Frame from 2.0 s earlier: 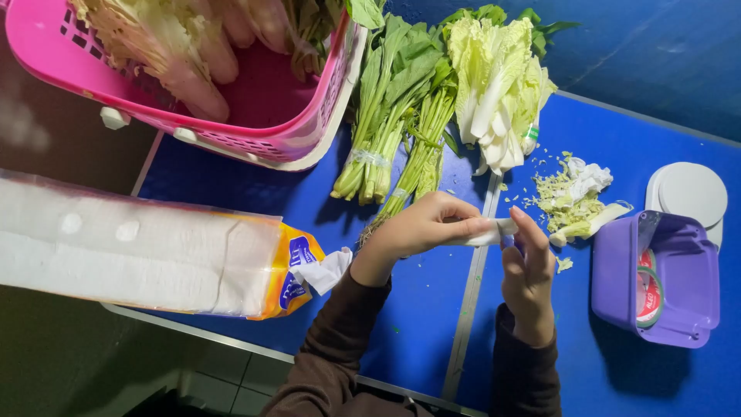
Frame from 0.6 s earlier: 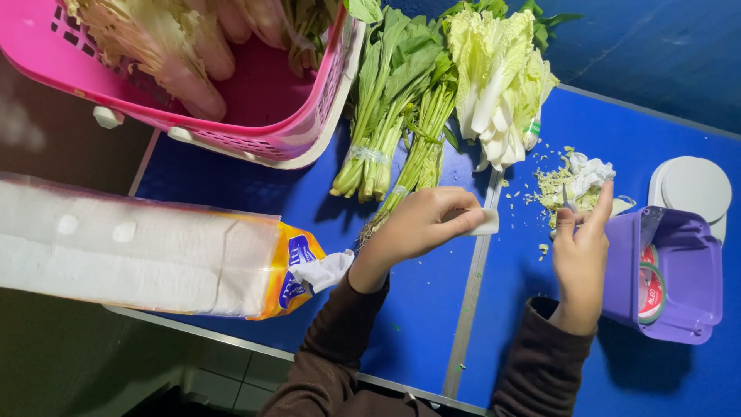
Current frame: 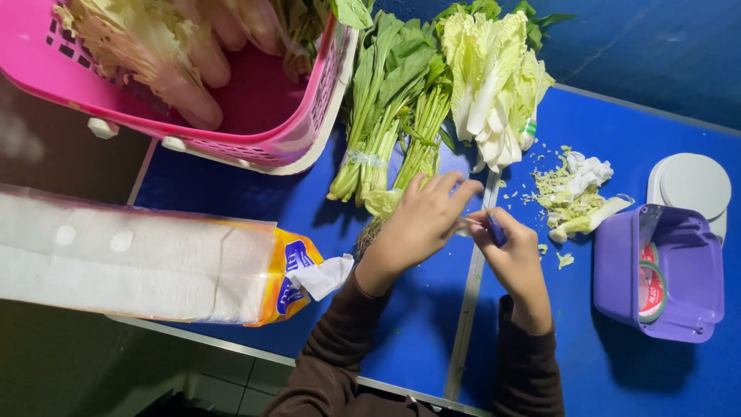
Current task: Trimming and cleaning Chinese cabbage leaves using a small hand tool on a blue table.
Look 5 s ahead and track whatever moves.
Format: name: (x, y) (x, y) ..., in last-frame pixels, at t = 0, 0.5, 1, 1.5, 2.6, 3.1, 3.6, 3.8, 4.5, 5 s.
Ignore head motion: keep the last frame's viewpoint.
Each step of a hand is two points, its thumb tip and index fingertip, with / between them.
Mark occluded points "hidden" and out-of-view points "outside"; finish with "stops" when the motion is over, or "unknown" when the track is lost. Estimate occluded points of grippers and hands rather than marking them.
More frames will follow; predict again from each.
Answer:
blue utility knife: (493, 227) (529, 158) (505, 189) hidden hidden (482, 192) (503, 204) (514, 206) (510, 213) (504, 221)
small Chinese cabbage heart: hidden (424, 214) (424, 214) hidden hidden (463, 173) (496, 161) (492, 141) (478, 159) (456, 182)
Chinese cabbage leaf: (399, 206) (526, 74) (498, 79) stops
Chinese cabbage leaf: hidden hidden hidden hidden hidden hidden hidden hidden (539, 133) (548, 156)
left hand: (463, 226)/(478, 187) (452, 196)/(468, 174) (450, 196)/(461, 179) (463, 191)/(470, 174) (470, 187)/(476, 172) (464, 205)/(455, 181) (457, 212)/(463, 175) (460, 200)/(459, 167) (481, 203)/(477, 162) (476, 204)/(475, 179)
right hand: (471, 227)/(468, 220) (529, 121)/(538, 119) (491, 159)/(498, 139) (422, 201)/(430, 177) (418, 201)/(451, 168) (452, 186)/(486, 143) (479, 192)/(518, 155) (486, 193)/(540, 156) (493, 191)/(490, 188) (513, 180)/(506, 185)

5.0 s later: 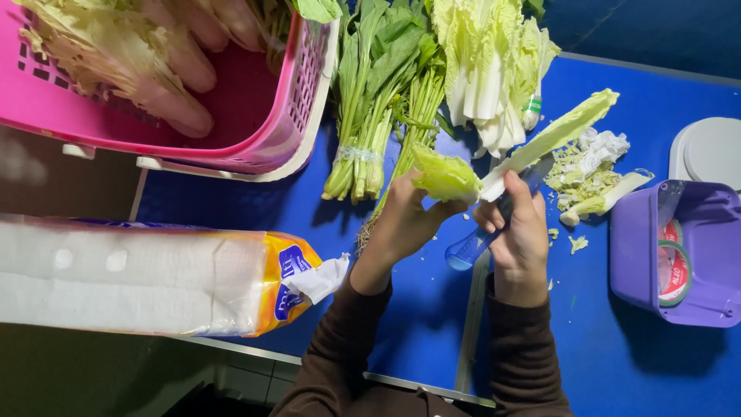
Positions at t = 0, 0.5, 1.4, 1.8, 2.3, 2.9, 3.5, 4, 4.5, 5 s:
blue utility knife: (500, 215) (517, 217) (484, 211) (486, 208) (495, 197) (460, 184) (586, 209) (562, 243) (543, 244) (556, 223)
small Chinese cabbage heart: (446, 177) (436, 158) (414, 147) (430, 156) (409, 136) (426, 135) (453, 193) (428, 210) stops
Chinese cabbage leaf: (549, 139) (548, 117) (507, 135) (485, 177) (459, 210) (456, 217) (558, 170) (533, 203) (510, 194) (493, 188)
left hand: (467, 202)/(464, 174) (466, 214)/(460, 179) (454, 192)/(438, 152) (456, 205)/(450, 159) (432, 177)/(411, 129) (436, 174)/(425, 132) (427, 214)/(442, 190) (489, 229)/(508, 186) (493, 203)/(496, 179) (481, 198)/(483, 173)
right hand: (507, 171)/(500, 176) (533, 196)/(500, 172) (484, 211)/(481, 215) (485, 211)/(482, 180) (471, 198)/(479, 183) (436, 202)/(460, 194) (555, 197)/(567, 183) (534, 217)/(520, 224) (527, 207)/(498, 216) (526, 195)/(551, 171)

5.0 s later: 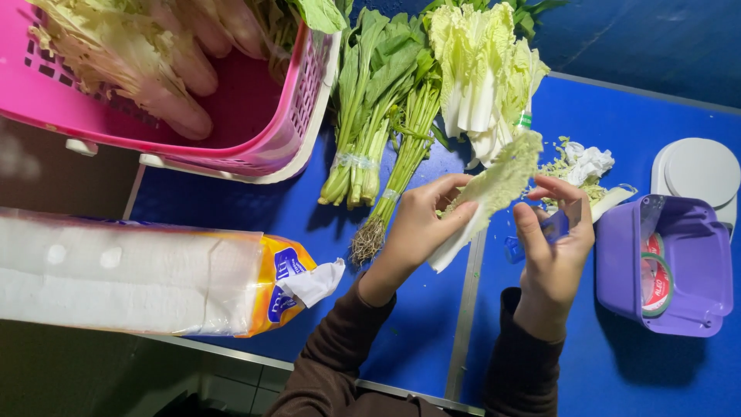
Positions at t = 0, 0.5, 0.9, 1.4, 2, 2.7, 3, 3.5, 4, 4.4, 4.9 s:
blue utility knife: (546, 229) (474, 216) (518, 96) (519, 124) (571, 214) (517, 202) (501, 195) (503, 200) (508, 203) (507, 202) (517, 203)
small Chinese cabbage heart: (425, 214) (425, 214) (425, 214) (425, 214) (447, 207) (477, 168) (481, 165) (462, 170) (484, 167) (484, 168) (500, 173)
Chinese cabbage leaf: (487, 196) (474, 145) (512, 51) (487, 67) stops
left hand: (476, 204)/(478, 181) (463, 176)/(437, 131) (415, 161)/(417, 146) (437, 171)/(433, 154) (450, 242)/(432, 206) (463, 195)/(469, 169) (473, 199)/(467, 164) (481, 213)/(477, 177) (479, 215)/(469, 178) (479, 211)/(472, 176) (472, 198)/(474, 178)
right hand: (519, 202)/(542, 180) (448, 209)/(470, 174) (511, 103)/(513, 75) (498, 121)/(506, 98) (622, 199)/(611, 178) (487, 201)/(499, 172) (458, 201)/(473, 182) (463, 205)/(474, 185) (480, 198)/(482, 191) (474, 203)/(481, 188) (484, 202)/(489, 203)

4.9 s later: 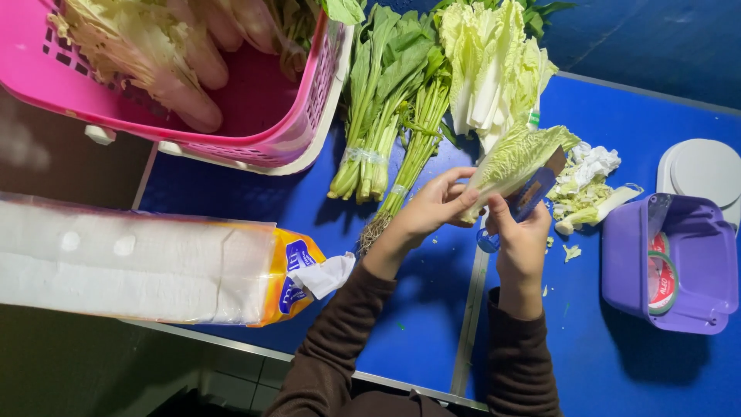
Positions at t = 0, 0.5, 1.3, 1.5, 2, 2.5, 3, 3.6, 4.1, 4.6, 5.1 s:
blue utility knife: (526, 198) (519, 202) (521, 214) (525, 224) (508, 207) (493, 191) (452, 201) (456, 199) stops
small Chinese cabbage heart: (509, 168) (493, 170) (476, 162) (473, 161) (481, 165) (427, 128) (424, 124) (430, 123) (439, 128) (455, 153) (459, 164)
small Chinese cabbage leaf: hidden (534, 157) (544, 180) (541, 198) (518, 263) (487, 127) (475, 125) (489, 134) (487, 130) (483, 171) hidden
left hand: (481, 192)/(483, 173) (473, 194)/(483, 177) (470, 189)/(477, 169) (469, 187)/(478, 169) (474, 194)/(484, 179) (439, 164)/(426, 143) (430, 154)/(419, 135) (432, 155)/(426, 136) (439, 160)/(432, 147) (441, 169)/(440, 161) (442, 170)/(440, 164)
right hand: (493, 197)/(498, 198) (483, 202)/(491, 196) (488, 193)/(482, 200) (482, 195)/(482, 205) (488, 230)/(489, 228) (505, 199)/(487, 169) (455, 210)/(458, 204) (459, 211)/(462, 205) (460, 208)/(464, 202) stops

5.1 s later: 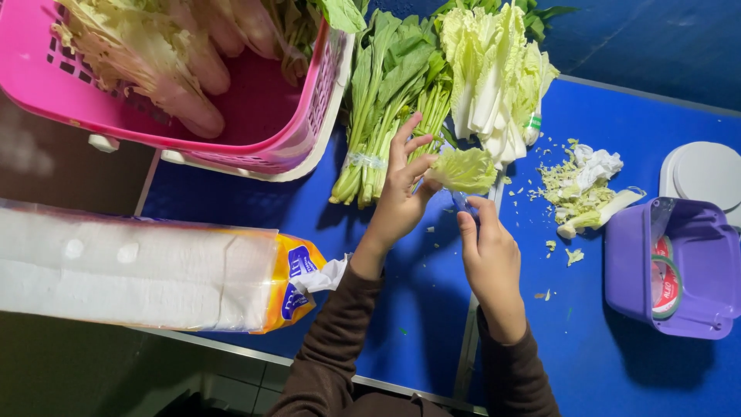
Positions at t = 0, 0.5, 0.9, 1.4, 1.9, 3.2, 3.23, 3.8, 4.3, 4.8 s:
blue utility knife: (462, 204) (464, 205) (466, 206) (468, 207) (503, 204) (522, 199) (524, 198) (510, 261) (526, 226) (532, 147)
small Chinese cabbage heart: (461, 170) (465, 194) (478, 215) (445, 182) (437, 169) (426, 160) (432, 163) hidden hidden (448, 226)
small Chinese cabbage leaf: hidden hidden hidden (433, 217) (455, 192) (489, 219) (488, 219) (487, 207) (476, 192) (493, 123)
left hand: (444, 176)/(441, 170) (456, 188)/(463, 175) (465, 201)/(473, 194) (446, 184)/(456, 170) (432, 175)/(450, 168) (416, 173)/(421, 160) (420, 180)/(425, 168) (475, 201)/(491, 215) (465, 198)/(475, 193) (447, 200)/(450, 172)
right hand: (464, 213)/(469, 205) (478, 209)/(473, 205) (476, 207)/(468, 199) (476, 209)/(456, 211) (462, 211)/(493, 176) (491, 202)/(499, 195) (494, 202)/(499, 196) (482, 234)/(478, 231) (497, 217)/(492, 198) (504, 150)/(503, 131)

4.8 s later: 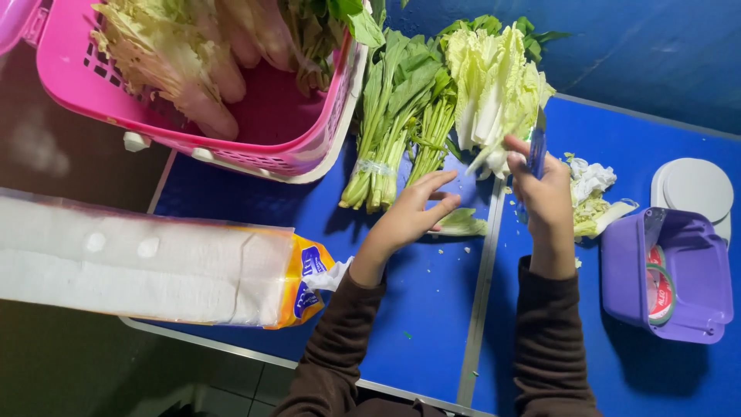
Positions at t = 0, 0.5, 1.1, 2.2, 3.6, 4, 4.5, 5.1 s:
blue utility knife: (536, 153) (539, 115) (540, 179) (509, 184) (513, 180) (518, 186) (524, 185) (499, 187)
small Chinese cabbage heart: (456, 225) (456, 225) (462, 216) (474, 166) (465, 167) (457, 165) (456, 179) (449, 189)
left hand: (458, 200)/(459, 175) (465, 206)/(466, 182) (440, 228)/(446, 205) (466, 181)/(462, 169) (451, 169)/(449, 153) (471, 187)/(450, 160) (469, 197)/(458, 164) (461, 196)/(456, 173)
right hand: (510, 156)/(509, 139) (517, 116)/(516, 117) (515, 186)/(540, 148) (480, 188)/(483, 186) (492, 164)/(491, 164) (488, 182)/(491, 182) (499, 184)/(503, 182) (493, 178)/(477, 174)

